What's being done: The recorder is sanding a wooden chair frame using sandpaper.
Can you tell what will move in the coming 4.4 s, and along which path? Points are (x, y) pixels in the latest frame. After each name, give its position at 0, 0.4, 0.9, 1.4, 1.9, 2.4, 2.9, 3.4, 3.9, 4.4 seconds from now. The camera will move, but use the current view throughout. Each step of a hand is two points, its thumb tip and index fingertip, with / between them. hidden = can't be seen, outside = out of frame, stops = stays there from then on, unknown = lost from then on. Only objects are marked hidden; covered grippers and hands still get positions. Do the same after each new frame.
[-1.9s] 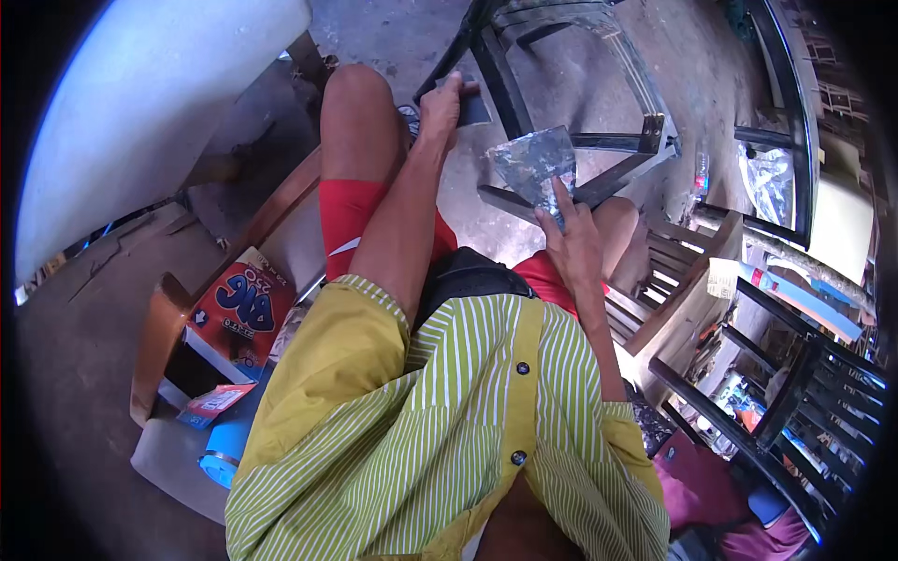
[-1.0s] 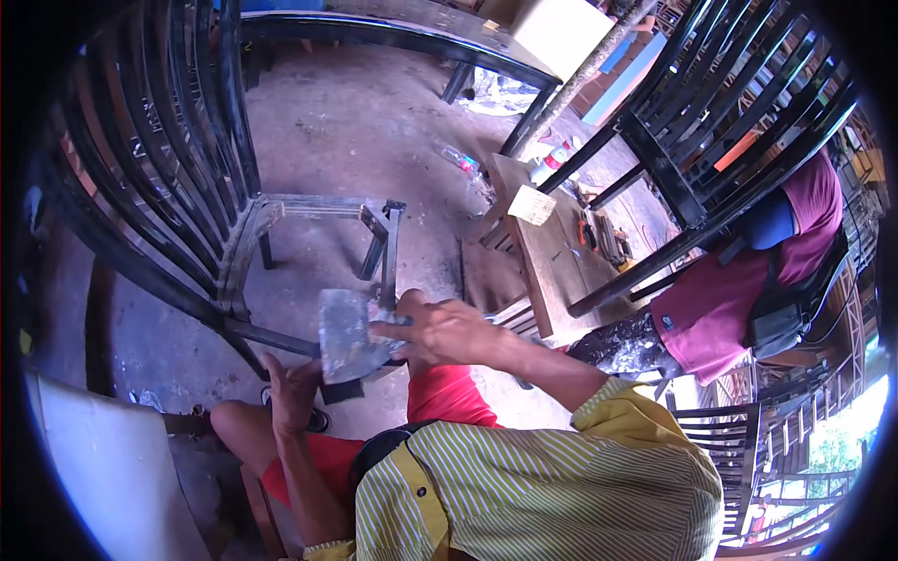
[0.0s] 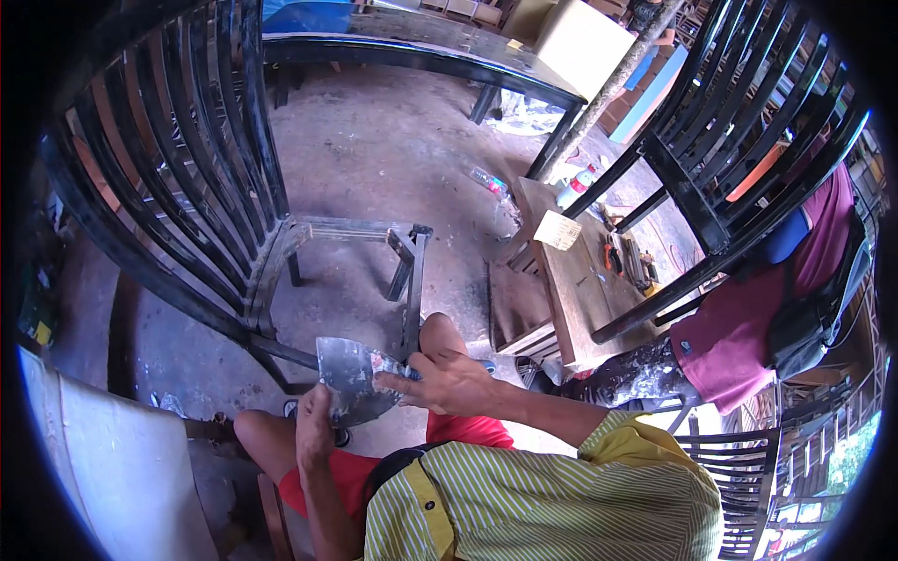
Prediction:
wide metal putty knife with blue handle: (359, 377) (373, 384) (373, 340) (361, 345) (366, 329) (326, 361) (304, 384) (327, 332) (320, 353) (311, 369)
dark folded sandpaper: (334, 410) (352, 366) (312, 395) (299, 369) (295, 385) (321, 365) (353, 341) (278, 362) hidden hidden
left hand: (323, 383)/(348, 383) (342, 387)/(347, 395) (287, 371)/(307, 370) (319, 360)/(296, 354) (299, 370)/(290, 365) (348, 377)/(348, 351) (327, 389)/(330, 358) (276, 419)/(280, 344) (310, 399)/(310, 360) (313, 401)/(324, 377)
right hand: (410, 409)/(382, 379) (417, 415)/(391, 390) (412, 378)/(395, 344) (396, 390)/(380, 354) (403, 381)/(389, 337) (367, 402)/(355, 358) (355, 415)/(339, 372) (371, 379)/(362, 333) (366, 402)/(354, 353) (361, 411)/(344, 362)

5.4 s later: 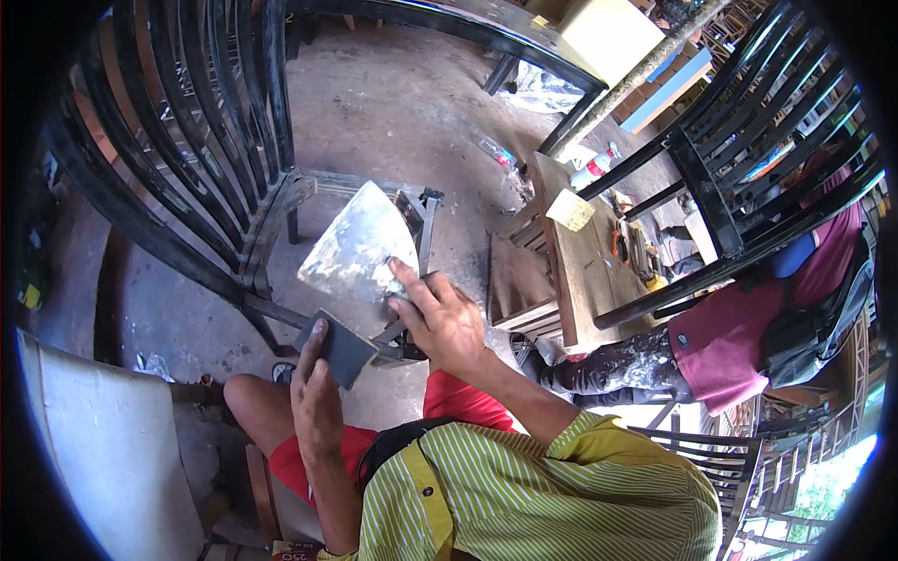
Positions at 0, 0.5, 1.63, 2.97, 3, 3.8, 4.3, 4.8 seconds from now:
wide metal putty knife with blue handle: (365, 255) (388, 335) (361, 351) (361, 352) (354, 349) (507, 241) (594, 245) (602, 259)
dark folded sandpaper: (338, 349) (272, 326) hidden hidden hidden (223, 331) (225, 340) (383, 379)
left hand: (320, 367)/(326, 327) (254, 319)/(263, 308) (240, 287)/(258, 287) (202, 299)/(226, 298) (200, 299)/(225, 296) (198, 315)/(211, 313) (209, 327)/(219, 329) (372, 365)/(385, 373)
right hand: (395, 310)/(395, 268) (425, 354)/(413, 320) (389, 368)/(377, 341) (381, 369)/(373, 342) (379, 367)/(371, 340) (503, 265)/(513, 244) (592, 252)/(592, 252) (389, 378)/(369, 356)

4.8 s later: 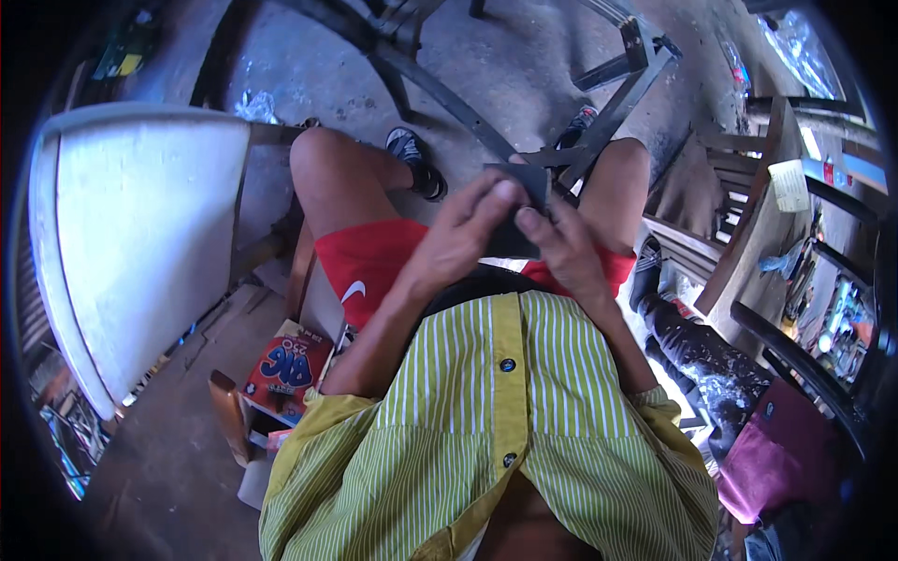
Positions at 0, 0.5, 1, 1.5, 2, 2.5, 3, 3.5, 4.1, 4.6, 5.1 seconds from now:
dark folded sandpaper: (516, 208) (536, 148) (527, 121) (587, 169) (578, 169) (555, 146) (494, 154) hidden hidden hidden hidden
left hand: (515, 185)/(524, 203) (341, 47)/(347, 41) (368, 55)/(367, 63) (463, 116)/(514, 112) (327, 67)/(357, 66) (561, 194)/(565, 194) (473, 147)/(489, 140) (507, 117)/(505, 127) (432, 50)/(445, 68) (422, 46)/(437, 65) (473, 88)/(455, 90)
right hand: (526, 212)/(514, 169) (535, 138)/(543, 114) (512, 108)/(534, 86) (587, 147)/(592, 136) (582, 158)/(583, 145) (554, 145)/(574, 144) (517, 142)/(518, 130) (529, 153)/(537, 141) (527, 151)/(534, 146) (535, 150)/(536, 148) (595, 145)/(569, 144)

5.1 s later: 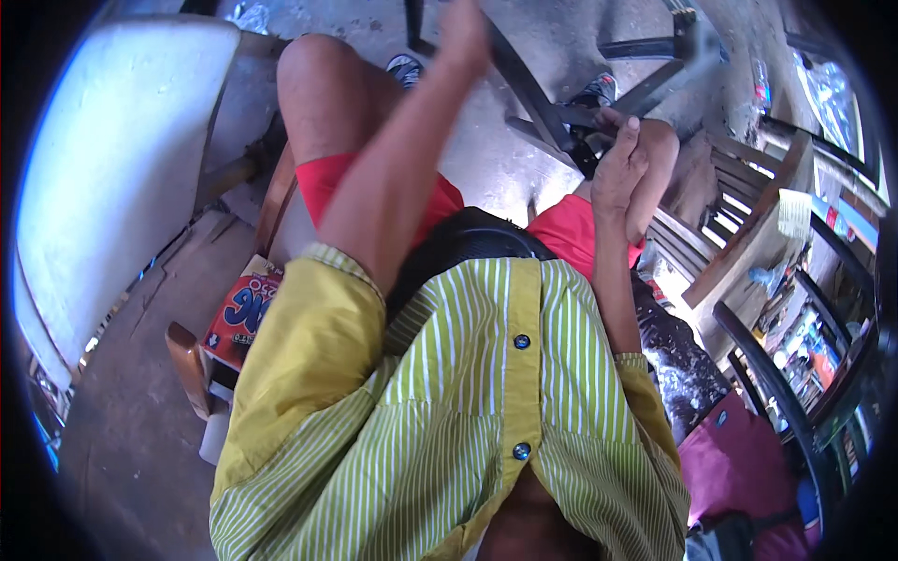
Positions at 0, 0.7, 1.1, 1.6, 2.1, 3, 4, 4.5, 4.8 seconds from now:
dark folded sandpaper: hidden (529, 164) (520, 112) hidden hidden hidden (529, 97) hidden hidden
left hand: (510, 26)/(485, 24) (512, 160)/(525, 162) (515, 104)/(523, 95) outside outside/(441, 9) (462, 9)/(456, 10) (509, 62)/(549, 78) outside (522, 50)/(540, 58)
right hand: (633, 118)/(601, 109) (547, 143)/(548, 118) (558, 91)/(551, 86) (515, 94)/(537, 72) (548, 99)/(555, 105) (549, 93)/(556, 105) (555, 89)/(563, 100) (563, 88)/(567, 100) (564, 88)/(569, 100)

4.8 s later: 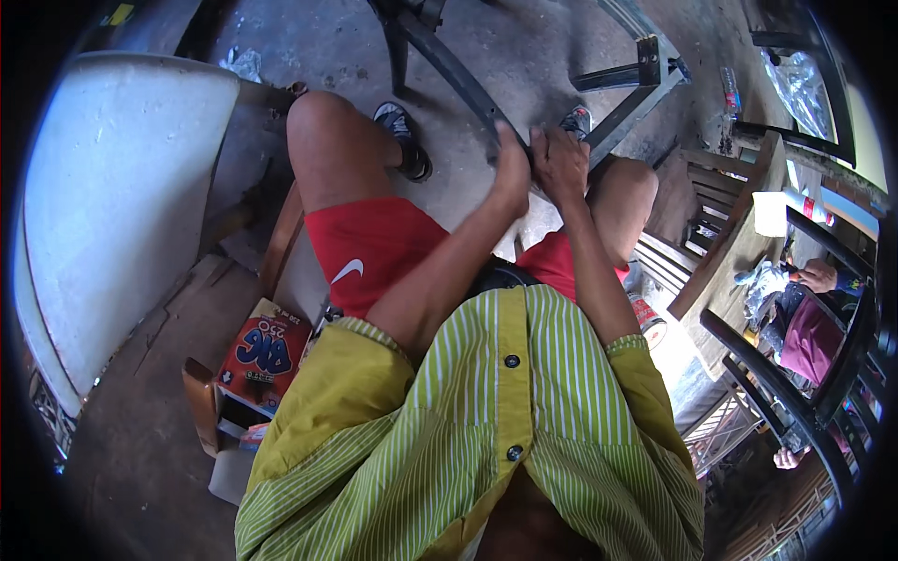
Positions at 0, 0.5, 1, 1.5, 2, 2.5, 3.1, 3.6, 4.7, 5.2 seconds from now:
dark folded sandpaper: hidden hidden hidden hidden hidden (503, 176) (574, 177) (618, 166) (625, 163) (627, 164)
left hand: (493, 101)/(511, 105) (482, 99)/(486, 105) (451, 57)/(449, 62) (469, 40)/(430, 43) (486, 76)/(480, 89) (494, 161)/(502, 155) (527, 144)/(522, 131) (495, 127)/(510, 137) (446, 93)/(462, 97) (476, 97)/(503, 112)
right hand: (535, 131)/(541, 141) (535, 132)/(542, 141) (536, 133)/(540, 140) (536, 134)/(541, 141) (536, 131)/(541, 139) (591, 138)/(562, 131) (604, 193)/(605, 171) (623, 174)/(637, 161) (633, 175)/(643, 163) (637, 176)/(646, 164)

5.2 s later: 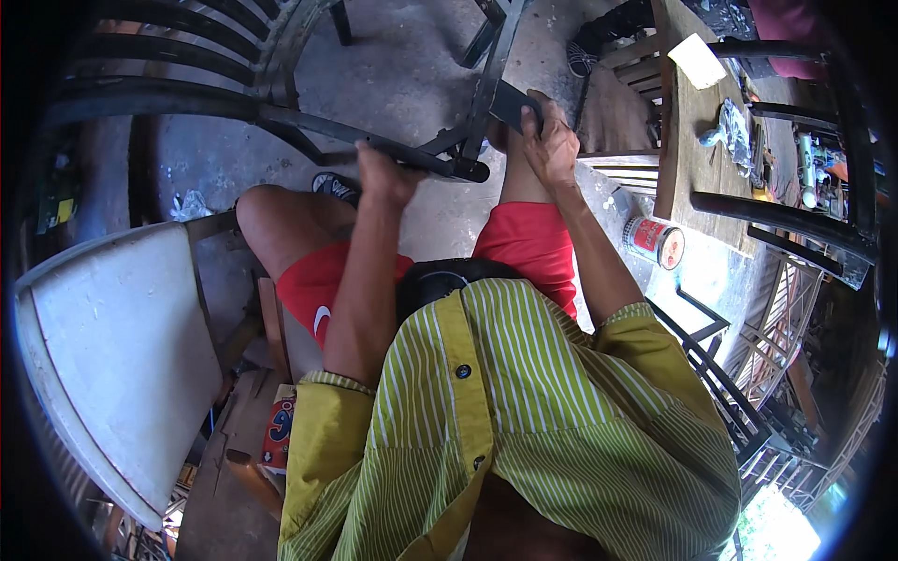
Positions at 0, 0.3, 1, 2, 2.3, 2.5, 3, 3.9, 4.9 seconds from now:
dark folded sandpaper: (515, 107) (514, 105) (538, 107) (544, 86) (489, 128) (478, 143) (515, 22) (468, 89) hidden
left hand: (357, 136)/(394, 132) (330, 130)/(358, 120) (457, 91)/(435, 89) (410, 147)/(405, 121) (379, 152)/(376, 132) (439, 119)/(429, 113) (440, 129)/(431, 136) (431, 138)/(421, 147) (445, 131)/(436, 142)
right hand: (529, 111)/(534, 95) (527, 109)/(535, 87) (547, 119)/(578, 90) (552, 102)/(555, 98) (483, 135)/(495, 126) (471, 140)/(485, 126) (505, 22)/(499, 29) (461, 89)/(469, 90) (487, 80)/(485, 88)

